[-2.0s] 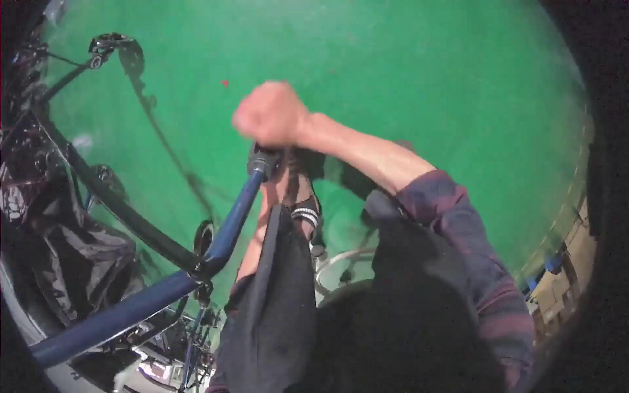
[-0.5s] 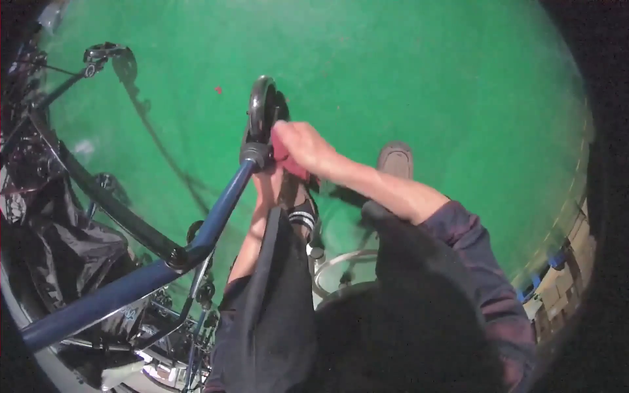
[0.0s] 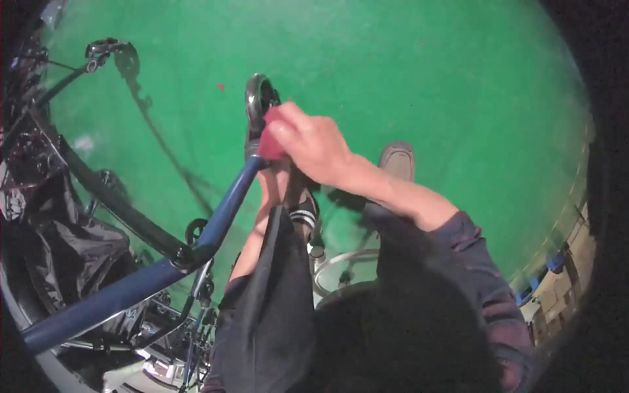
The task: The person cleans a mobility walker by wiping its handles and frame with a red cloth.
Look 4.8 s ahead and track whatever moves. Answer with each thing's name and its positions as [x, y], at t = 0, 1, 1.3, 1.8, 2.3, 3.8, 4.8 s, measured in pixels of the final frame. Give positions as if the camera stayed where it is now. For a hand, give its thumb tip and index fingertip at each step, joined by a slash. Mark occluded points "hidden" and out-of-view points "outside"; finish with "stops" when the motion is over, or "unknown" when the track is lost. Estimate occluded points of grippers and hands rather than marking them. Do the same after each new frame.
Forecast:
blue rollator walker: [103, 226] [98, 228] [105, 234] [98, 220] [96, 206] [96, 205] [90, 208]
red cloth: [272, 136] [227, 150] [255, 115] [294, 117] [238, 131] [268, 116] [269, 113]
left hand: [293, 135]/[280, 118] [286, 136]/[275, 119] [285, 140]/[276, 123] [274, 144]/[263, 127] [284, 152]/[263, 127] [296, 138]/[258, 120] [291, 144]/[259, 119]
right hand: [277, 137]/[277, 139] [241, 161]/[241, 157] [259, 128]/[263, 123] [289, 124]/[293, 119] [246, 140]/[233, 125] [272, 122]/[268, 113] [268, 107]/[270, 116]

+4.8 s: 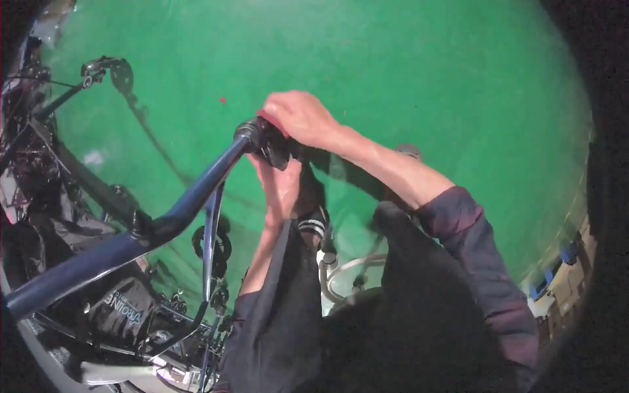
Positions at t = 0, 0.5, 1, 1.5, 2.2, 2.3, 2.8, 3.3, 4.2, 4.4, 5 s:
blue rollator walker: [93, 226] [95, 217] [97, 226] [97, 236] [94, 240] [97, 244] [91, 239] [84, 235] [85, 232] [87, 228] [90, 236]
red cloth: [271, 121] [260, 97] [273, 127] [258, 140] [226, 132] [229, 135] [221, 148] [192, 111] [199, 94] [196, 111] [203, 86]
left hand: [296, 152]/[262, 128] [283, 149]/[261, 111] [256, 158]/[248, 126] [225, 156]/[210, 137] [217, 136]/[199, 122] [218, 135]/[198, 121] [213, 132]/[196, 119] [224, 129]/[225, 124] [244, 132]/[240, 118] [245, 133]/[242, 116] [240, 137]/[237, 120]
right hand: [270, 114]/[273, 123] [270, 87]/[268, 104] [277, 112]/[283, 131] [254, 132]/[266, 144] [231, 137]/[225, 139] [235, 140]/[229, 142] [235, 139]/[243, 141] [195, 111]/[203, 121] [200, 104]/[208, 111] [202, 113]/[210, 116] [206, 98]/[216, 107]

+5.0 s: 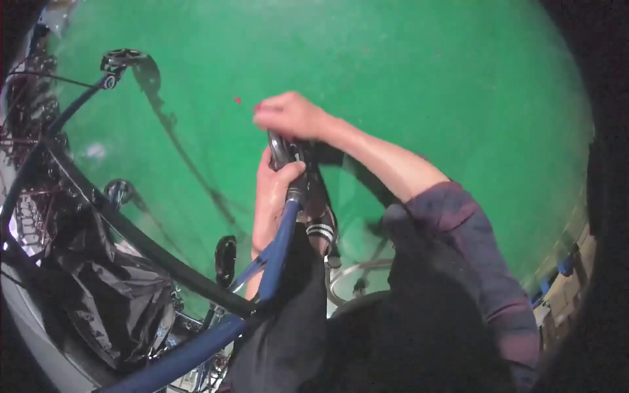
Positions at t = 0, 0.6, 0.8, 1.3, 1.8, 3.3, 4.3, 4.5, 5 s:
blue rollator walker: [128, 265] [122, 259] [124, 259] [107, 268] [97, 275] [108, 266] [121, 365] [117, 355] [129, 352]
red cloth: [258, 110] [295, 138] [256, 126] [133, 144] [55, 190] outside [416, 390] [421, 382] [409, 379]
left hand: [297, 169]/[289, 148] [295, 166]/[290, 146] [295, 167]/[289, 147] [293, 164]/[290, 140] [297, 160]/[288, 140] [273, 258]/[270, 247] [233, 372]/[237, 366] [243, 361]/[247, 354] [248, 386]/[243, 368]
right hand: [263, 124]/[270, 134] [300, 134]/[310, 138] [263, 118]/[270, 127] [118, 129]/[148, 148] [77, 195]/[81, 180] outside outside/[430, 383] [422, 384]/[431, 376] [414, 380]/[416, 374]

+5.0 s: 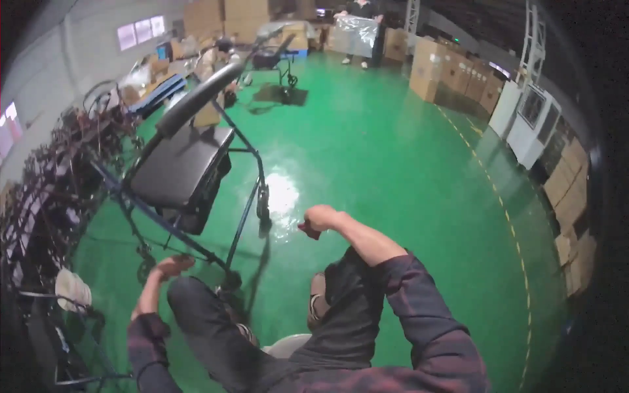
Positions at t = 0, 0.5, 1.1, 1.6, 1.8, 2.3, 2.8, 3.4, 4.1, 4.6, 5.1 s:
blue rollator walker: [185, 175] [185, 175] [184, 188] [192, 199] [179, 196] [181, 193] [187, 192] [185, 197] [189, 198] stops
red cloth: [309, 229] [282, 226] [226, 244] [260, 186] [244, 205] [225, 269] [208, 256] [224, 268] [231, 273] stops
left hand: [190, 258]/[189, 264] [209, 266]/[202, 250] [210, 266]/[204, 262] [213, 269]/[205, 267] [214, 265]/[206, 263] [209, 264]/[206, 259] [197, 259]/[192, 254] [190, 257]/[188, 246] [229, 287]/[227, 278] [230, 285]/[227, 280] [226, 281]/[223, 273]
right hand: [312, 229]/[314, 232] [287, 220]/[285, 221] [229, 248]/[227, 243] [259, 185]/[261, 192] [243, 206]/[246, 212] [221, 266]/[218, 270] [206, 260]/[202, 251] [225, 272]/[223, 265] [227, 267]/[223, 267] [231, 271]/[230, 270] [231, 272]/[225, 270]

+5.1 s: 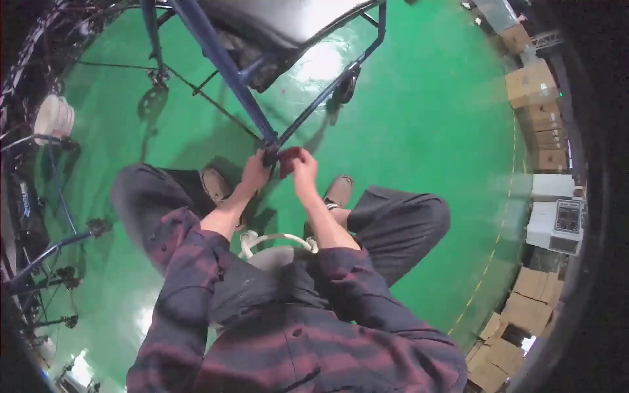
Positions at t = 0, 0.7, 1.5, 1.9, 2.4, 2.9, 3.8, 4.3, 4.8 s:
blue rollator walker: [270, 34] [269, 39] [232, 38] [216, 45] [208, 51] [203, 51] [189, 56] [183, 56] [185, 60]
red cloth: [288, 161] [284, 157] [294, 164] [286, 167] [276, 172] [254, 155] [275, 141] [271, 140] [252, 149]
left hand: [269, 165]/[268, 150] [272, 169]/[267, 155] [258, 163]/[253, 154] [269, 160]/[273, 156] [264, 161]/[269, 160] [258, 168]/[261, 165] [266, 188]/[265, 185] stops
right hand: [287, 163]/[279, 156] [280, 152]/[275, 150] [296, 167]/[288, 160] [278, 167]/[270, 165] [279, 173]/[270, 165] [258, 154]/[255, 150] [277, 130]/[269, 136] [273, 134]/[267, 140] [258, 150]/[260, 155]

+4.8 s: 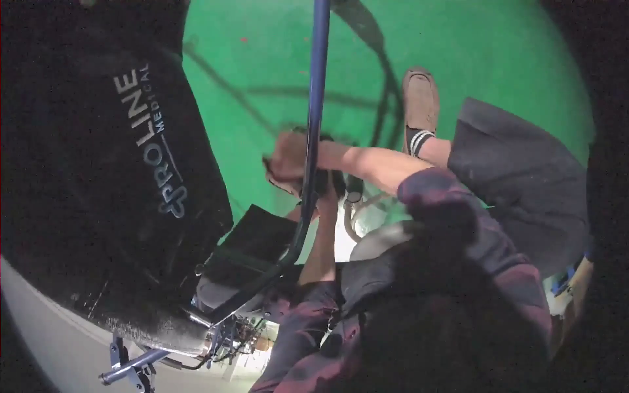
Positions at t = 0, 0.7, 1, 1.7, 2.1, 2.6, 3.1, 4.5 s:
blue rollator walker: [152, 177] [147, 171] [145, 167] [147, 151] [123, 125] [107, 238] [90, 228] [90, 33]
red cloth: [269, 167] [306, 143] [321, 132] [335, 174] [321, 211] [253, 252] [254, 243] outside
left hand: [323, 172]/[319, 167] [327, 170]/[322, 166] [326, 168]/[321, 165] [334, 170]/[334, 166] [304, 183]/[306, 177] [144, 262]/[131, 263] [139, 244]/[126, 239] [289, 197]/[272, 179]
right hand: [276, 163]/[283, 160] [305, 159]/[307, 158] [319, 140]/[320, 147] [325, 169]/[325, 177] [321, 207]/[319, 214] [261, 256]/[254, 250] [263, 239]/[246, 246] [344, 11]/[334, 5]

